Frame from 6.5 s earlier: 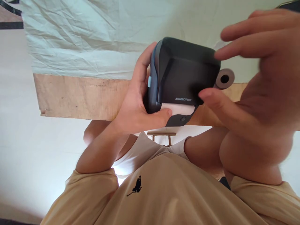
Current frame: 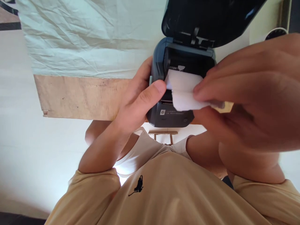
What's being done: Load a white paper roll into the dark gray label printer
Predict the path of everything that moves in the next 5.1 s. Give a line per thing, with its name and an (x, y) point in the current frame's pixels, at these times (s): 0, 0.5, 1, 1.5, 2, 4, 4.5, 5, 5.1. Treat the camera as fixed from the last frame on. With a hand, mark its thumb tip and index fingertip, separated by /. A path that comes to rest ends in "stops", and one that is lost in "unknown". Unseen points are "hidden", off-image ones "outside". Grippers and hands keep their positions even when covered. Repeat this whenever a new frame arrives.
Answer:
dark gray label printer: (178, 81) (181, 83) (182, 83) (182, 82) (180, 81) (181, 85) (185, 84) stops
small white paper roll: (187, 89) (183, 91) (181, 114) (179, 110) (178, 109) hidden (249, 74) (220, 83) (220, 83)
left hand: (168, 78)/(177, 52) (174, 104)/(162, 40) (175, 100)/(173, 51) (174, 90)/(175, 68) (154, 67)/(176, 61) (154, 77)/(175, 55) (165, 73)/(183, 49) (166, 74)/(184, 51) (163, 75)/(181, 51)

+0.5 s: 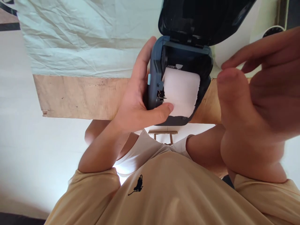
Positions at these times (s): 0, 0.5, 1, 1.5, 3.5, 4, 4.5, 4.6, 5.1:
large white paper roll: (248, 41) (248, 41) (248, 41) (248, 41) (248, 41) (248, 41) (248, 41) (248, 41) (258, 50)
small white paper roll: (181, 89) (180, 112) (177, 109) (177, 108) hidden (247, 73) (219, 82) stops
left hand: (172, 102)/(160, 39) (173, 98)/(171, 50) (172, 88)/(173, 67) (152, 66)/(174, 59) (152, 75)/(173, 54) (163, 71)/(181, 48) (164, 72)/(182, 49) (161, 74)/(179, 50) (157, 78)/(182, 42)

